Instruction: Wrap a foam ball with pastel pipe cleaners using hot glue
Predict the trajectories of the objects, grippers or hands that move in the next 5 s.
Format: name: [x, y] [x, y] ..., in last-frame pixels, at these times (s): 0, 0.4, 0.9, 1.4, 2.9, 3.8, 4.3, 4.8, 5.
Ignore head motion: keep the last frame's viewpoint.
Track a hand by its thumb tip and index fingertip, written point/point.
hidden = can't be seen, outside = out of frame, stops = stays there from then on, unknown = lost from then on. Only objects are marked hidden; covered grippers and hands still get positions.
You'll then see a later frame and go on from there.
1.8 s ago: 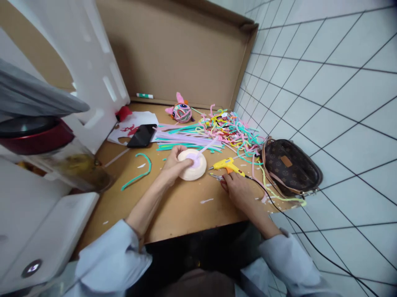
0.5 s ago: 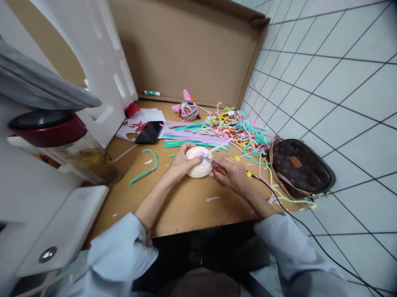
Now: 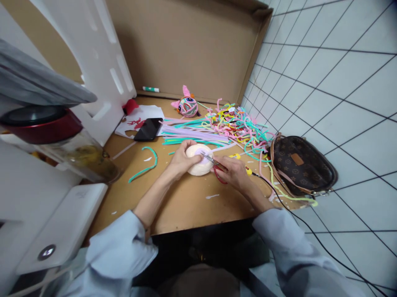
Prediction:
red-handled scissors: [216, 165] [216, 164] [237, 164] [260, 163] stops
lavender pipe cleaner: [222, 148] [225, 156] hidden hidden hidden hidden hidden hidden hidden
right hand: [212, 168]/[209, 160] [214, 166]/[211, 158] [252, 161]/[255, 159] [231, 155]/[229, 155] [204, 154]/[207, 151] [203, 154]/[207, 151] [203, 154]/[208, 151] [206, 149]/[208, 151] [205, 152]/[208, 150]

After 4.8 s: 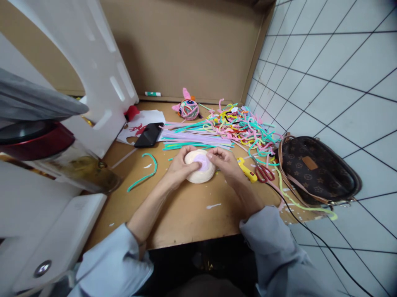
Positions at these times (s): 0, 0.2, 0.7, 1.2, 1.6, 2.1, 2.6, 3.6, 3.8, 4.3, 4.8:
yellow hot glue gun: [244, 168] [244, 168] [244, 168] [235, 165] [235, 166] [235, 167] [252, 150] [234, 149] stops
right hand: [205, 156]/[208, 157] [203, 159]/[208, 157] [202, 162]/[208, 156] [239, 167]/[241, 167] [238, 174]/[246, 170] [239, 173]/[245, 169] [251, 159]/[255, 159] [235, 156]/[238, 152] stops

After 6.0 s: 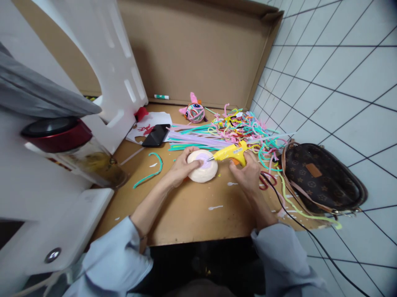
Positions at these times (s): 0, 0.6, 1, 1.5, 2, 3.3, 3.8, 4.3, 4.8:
yellow hot glue gun: [233, 152] [236, 151] [234, 152] [233, 152] [233, 152] [238, 163] [246, 163] stops
right hand: [232, 160]/[236, 158] [235, 159]/[239, 157] [234, 160]/[238, 157] [234, 160]/[237, 158] [234, 159]/[236, 157] [235, 162]/[241, 157] [206, 159]/[208, 153] stops

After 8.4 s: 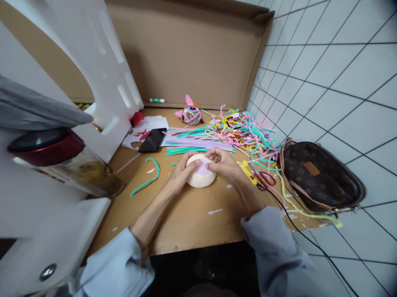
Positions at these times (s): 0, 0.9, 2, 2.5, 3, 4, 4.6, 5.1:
red-handled scissors: [263, 177] [263, 177] [263, 179] [275, 182] [243, 194] [238, 193] stops
yellow hot glue gun: [246, 168] [246, 168] [246, 168] [246, 168] [246, 168] [247, 157] [249, 168] [254, 166]
right hand: [206, 167]/[206, 157] [204, 164]/[205, 155] [264, 179]/[264, 175] [274, 179]/[277, 180] [246, 194]/[241, 191] [262, 169]/[257, 159] [247, 167]/[244, 163] [205, 161]/[207, 157]

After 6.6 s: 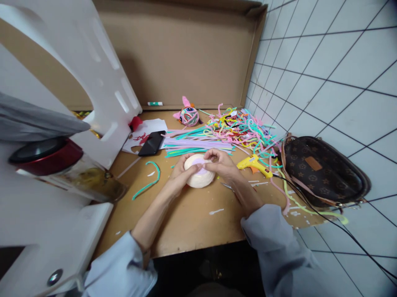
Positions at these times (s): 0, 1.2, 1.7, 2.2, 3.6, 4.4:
ball wrapped in cream and lavender pipe cleaners: [200, 170] [200, 171] [200, 172] [201, 171] [191, 162] [195, 163]
left hand: [202, 165]/[195, 156] [202, 166]/[197, 157] [191, 155]/[198, 156] [192, 158]/[195, 159] [195, 176]/[186, 147] [199, 177]/[190, 148]
right hand: [202, 166]/[206, 159] [198, 169]/[202, 154] [198, 171]/[202, 156] [198, 170]/[204, 156] [194, 178]/[194, 148] [195, 177]/[202, 142]

